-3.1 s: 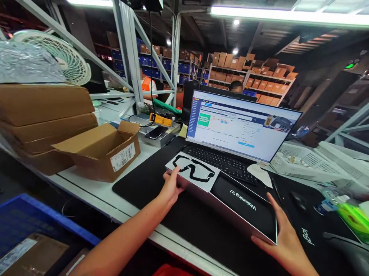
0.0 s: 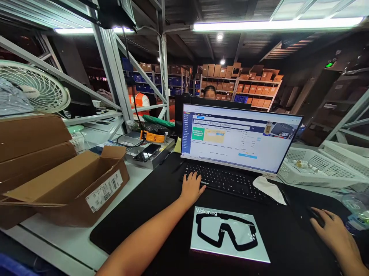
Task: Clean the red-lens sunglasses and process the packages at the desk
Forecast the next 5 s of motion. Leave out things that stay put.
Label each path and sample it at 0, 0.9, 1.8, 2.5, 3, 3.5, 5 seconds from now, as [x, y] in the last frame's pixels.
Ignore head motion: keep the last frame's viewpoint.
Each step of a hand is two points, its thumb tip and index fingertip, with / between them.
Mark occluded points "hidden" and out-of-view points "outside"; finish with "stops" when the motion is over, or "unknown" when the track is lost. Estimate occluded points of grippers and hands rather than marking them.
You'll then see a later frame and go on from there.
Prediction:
black computer mouse: [317, 217] [307, 204] [313, 215] stops
right hand: [312, 216]/[311, 209] [298, 203]/[299, 194] [223, 177]/[215, 171] [225, 174]/[225, 172] [236, 175]/[234, 175] [234, 172]/[236, 172] [213, 181]/[213, 175]

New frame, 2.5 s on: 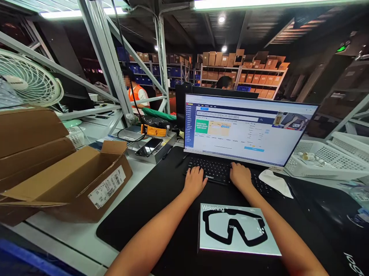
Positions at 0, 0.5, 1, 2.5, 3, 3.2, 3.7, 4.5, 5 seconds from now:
left hand: [206, 178]/[204, 172] [205, 176]/[202, 171] [205, 177]/[202, 171] [204, 174]/[201, 170] [205, 174]/[203, 172] [205, 174]/[203, 172] [204, 173]/[203, 172] [204, 173]/[198, 165] [205, 173]/[199, 166]
right hand: [230, 168]/[230, 166] [241, 169]/[240, 169] [239, 166]/[241, 166] [218, 175]/[217, 169] [216, 172]/[213, 166] [213, 172]/[212, 167] [216, 170]/[215, 168] [216, 174]/[213, 171] [215, 173]/[214, 167]

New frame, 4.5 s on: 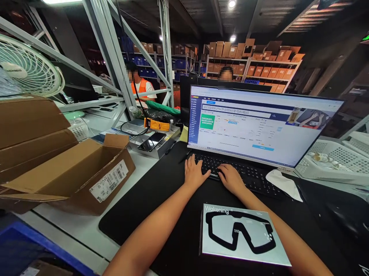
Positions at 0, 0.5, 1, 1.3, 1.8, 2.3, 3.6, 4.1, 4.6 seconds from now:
silver sunglasses box sleeve: [242, 235] [242, 235] [242, 235] [242, 235] [242, 235] [242, 235] [243, 220] [228, 176] [227, 176]
black computer mouse: [344, 217] [344, 217] [344, 217] [344, 217] [322, 196] [351, 222] [357, 234] stops
gray handheld barcode scanner: hidden hidden hidden hidden hidden outside outside outside [356, 275]
left hand: [208, 170]/[201, 161] [209, 170]/[203, 163] [209, 172]/[203, 162] [210, 174]/[207, 161] [212, 172]/[212, 172] [242, 246]/[243, 201] [247, 240]/[240, 188] [211, 163]/[225, 173] [213, 167]/[227, 174]
right hand: [220, 172]/[218, 168] [220, 171]/[218, 165] [219, 171]/[219, 165] [222, 171]/[221, 164] [309, 190]/[309, 184] [333, 216]/[335, 205] outside unknown

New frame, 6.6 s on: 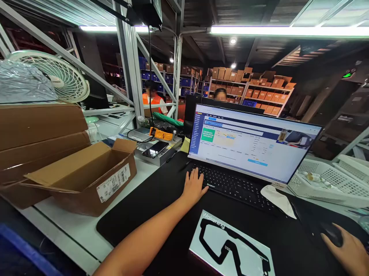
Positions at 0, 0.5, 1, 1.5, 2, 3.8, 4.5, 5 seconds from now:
black computer mouse: [333, 234] [333, 233] [332, 232] [338, 242] [338, 242] [334, 236] stops

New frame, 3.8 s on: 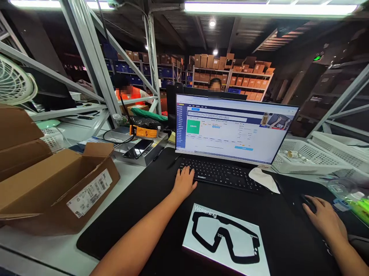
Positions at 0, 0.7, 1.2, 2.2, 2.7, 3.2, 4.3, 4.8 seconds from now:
silver sunglasses box sleeve: [225, 238] [225, 238] [225, 238] [225, 238] [225, 238] [225, 238] hidden [223, 210]
yellow label backing strip: [172, 139] [172, 139] [172, 139] [172, 139] [172, 139] [172, 139] [169, 141] [157, 139]
left hand: [194, 181]/[194, 170] [194, 181]/[194, 170] [194, 181]/[193, 170] [194, 180]/[194, 170] [194, 180]/[194, 170] [194, 181]/[196, 171] [177, 148]/[175, 143] [164, 142]/[161, 139]
right hand: [306, 203]/[306, 197] [305, 203]/[306, 197] [305, 203]/[306, 197] [307, 202]/[308, 197] [306, 202]/[309, 197] [308, 203]/[315, 197] unknown

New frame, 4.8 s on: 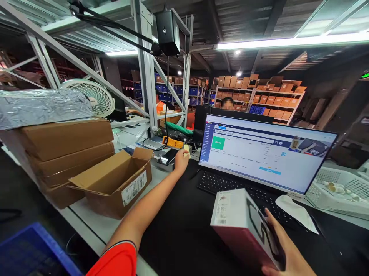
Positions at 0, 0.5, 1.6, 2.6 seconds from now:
silver sunglasses box sleeve: [247, 230] [270, 223] [266, 217] [266, 217]
yellow label backing strip: [186, 150] [196, 185] [214, 217] [184, 175]
left hand: [191, 152]/[189, 150] [201, 190]/[201, 183] [206, 238]/[207, 235] [173, 178]/[173, 179]
right hand: [262, 267]/[268, 213] [262, 258]/[258, 225] [214, 233]/[211, 235] [273, 203]/[274, 208]

